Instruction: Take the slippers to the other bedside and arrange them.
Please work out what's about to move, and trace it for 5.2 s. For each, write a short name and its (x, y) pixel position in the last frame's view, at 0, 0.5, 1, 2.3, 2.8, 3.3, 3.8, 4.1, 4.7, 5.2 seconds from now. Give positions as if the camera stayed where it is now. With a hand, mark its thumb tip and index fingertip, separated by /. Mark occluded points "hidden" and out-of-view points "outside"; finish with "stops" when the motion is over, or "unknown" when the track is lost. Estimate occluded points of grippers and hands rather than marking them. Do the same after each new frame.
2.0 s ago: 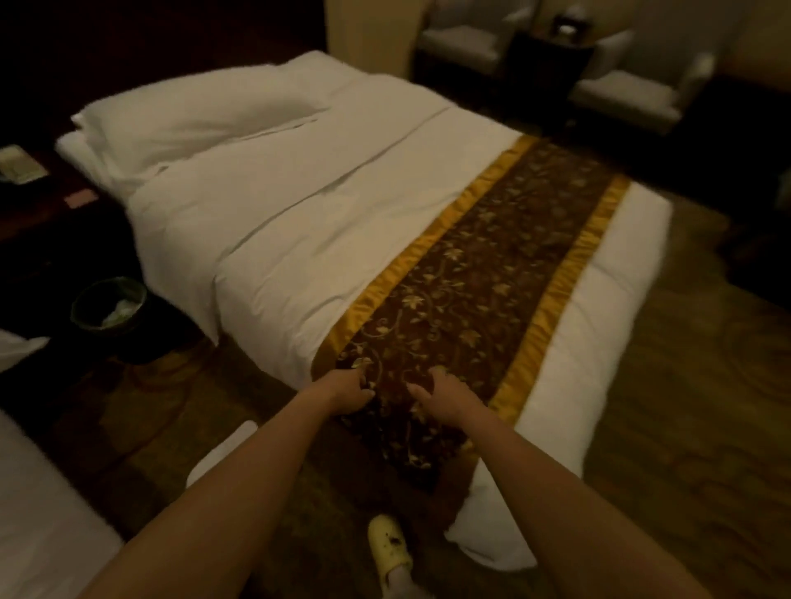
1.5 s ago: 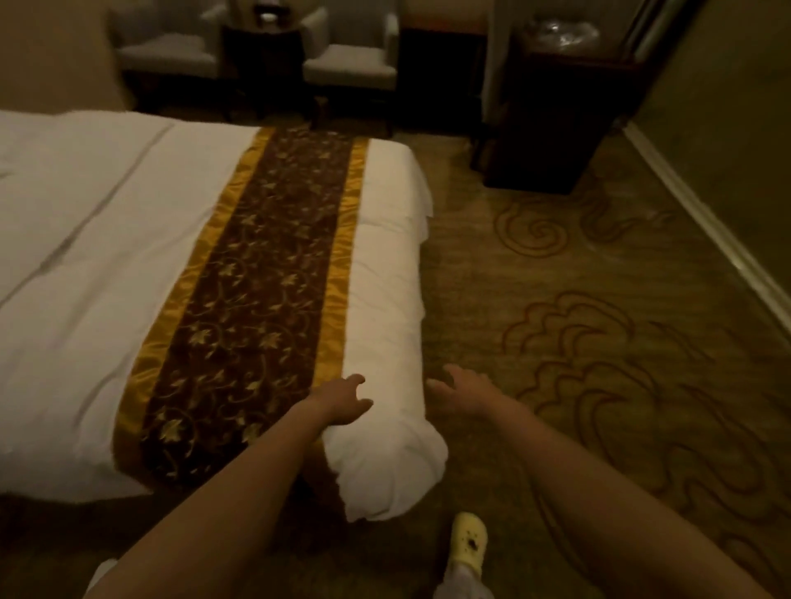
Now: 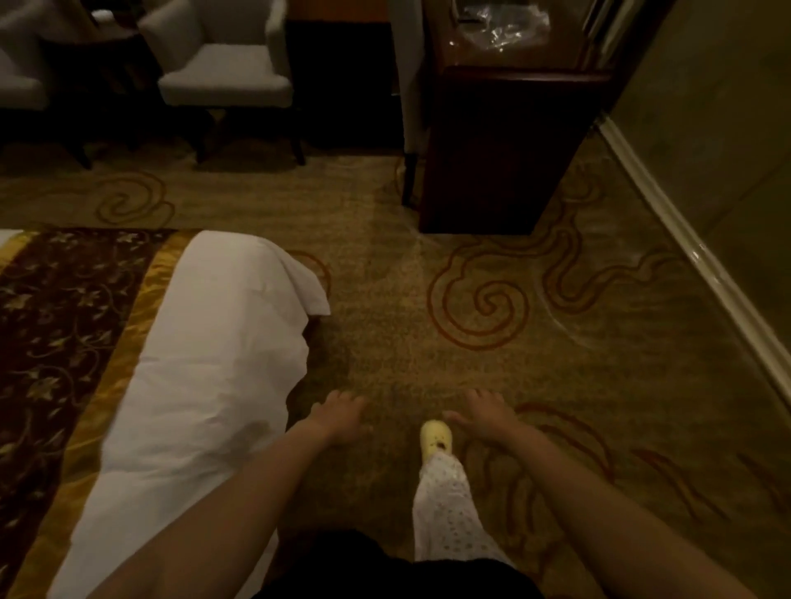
left hand: (371, 427)/(367, 399) (372, 280)/(362, 279) (361, 183)/(352, 188) (223, 102)/(221, 115) (156, 91)/(156, 106) (111, 101)/(112, 116) (57, 112)/(65, 125) (36, 118)/(41, 135) (112, 215)/(121, 227) (142, 263)/(156, 268)
right hand: (443, 413)/(464, 393) (414, 264)/(417, 254) (403, 171)/(404, 166) (241, 76)/(244, 82) (174, 70)/(170, 77) (97, 81)/(88, 89) (25, 96)/(21, 107) outside (92, 218)/(88, 232) (138, 253)/(136, 266)

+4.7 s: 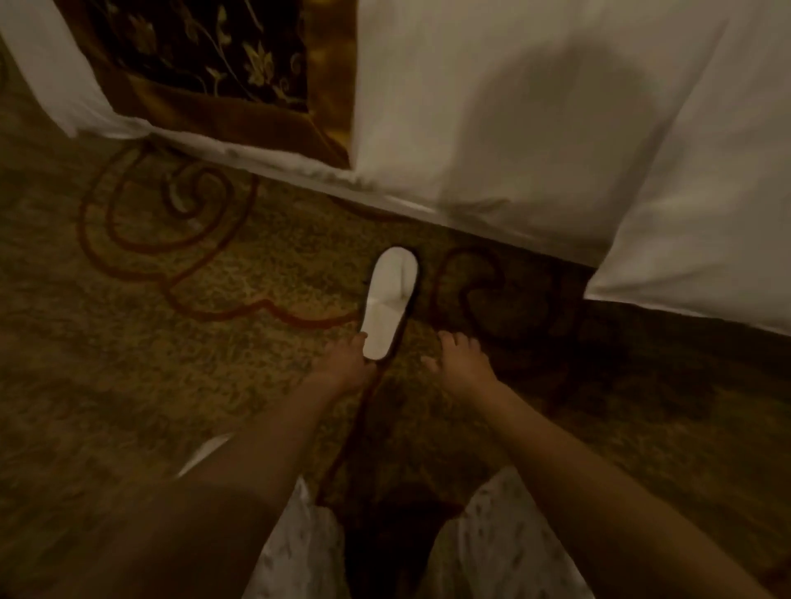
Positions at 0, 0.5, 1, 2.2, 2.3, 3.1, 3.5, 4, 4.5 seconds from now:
white slipper with dark trim: (389, 303) (390, 300) (396, 301) (414, 306) (414, 306) (417, 294) (415, 289) (442, 282) (423, 299)
left hand: (375, 360)/(364, 332) (384, 332)/(358, 310) (400, 325)/(398, 322) (340, 296)/(343, 293) (348, 298)/(363, 304) (343, 322)/(339, 301) (376, 284)/(355, 262) (389, 283)/(379, 274) (380, 296)/(382, 284)
right hand: (421, 355)/(438, 330) (385, 349)/(399, 334) (399, 330)/(415, 327) (399, 292)/(385, 296) (397, 296)/(387, 296) (404, 329)/(437, 305) (413, 328)/(442, 296) (445, 326)/(469, 287) (464, 308)/(485, 277)

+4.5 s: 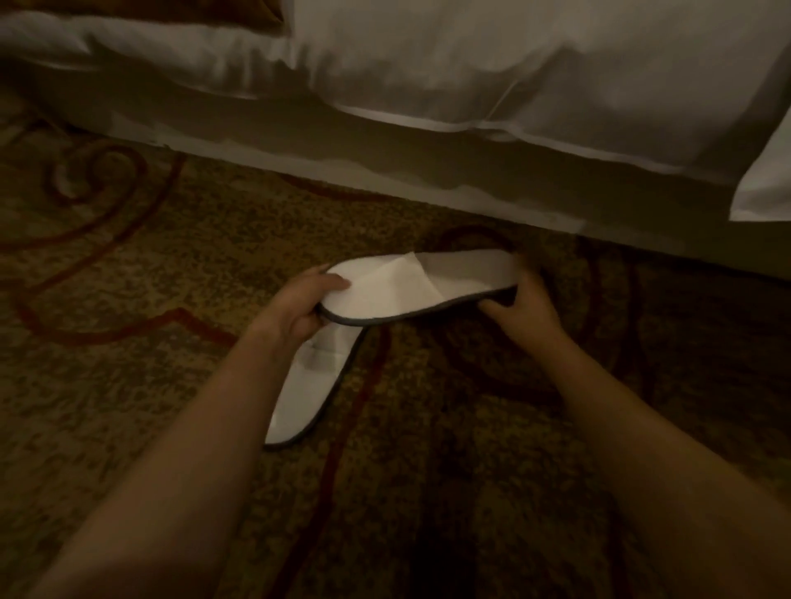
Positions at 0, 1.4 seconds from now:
white slipper with dark trim: (418, 285) (419, 380)
left hand: (352, 284)/(355, 269) (351, 356)/(323, 307)
right hand: (482, 294)/(509, 247) (395, 358)/(454, 331)

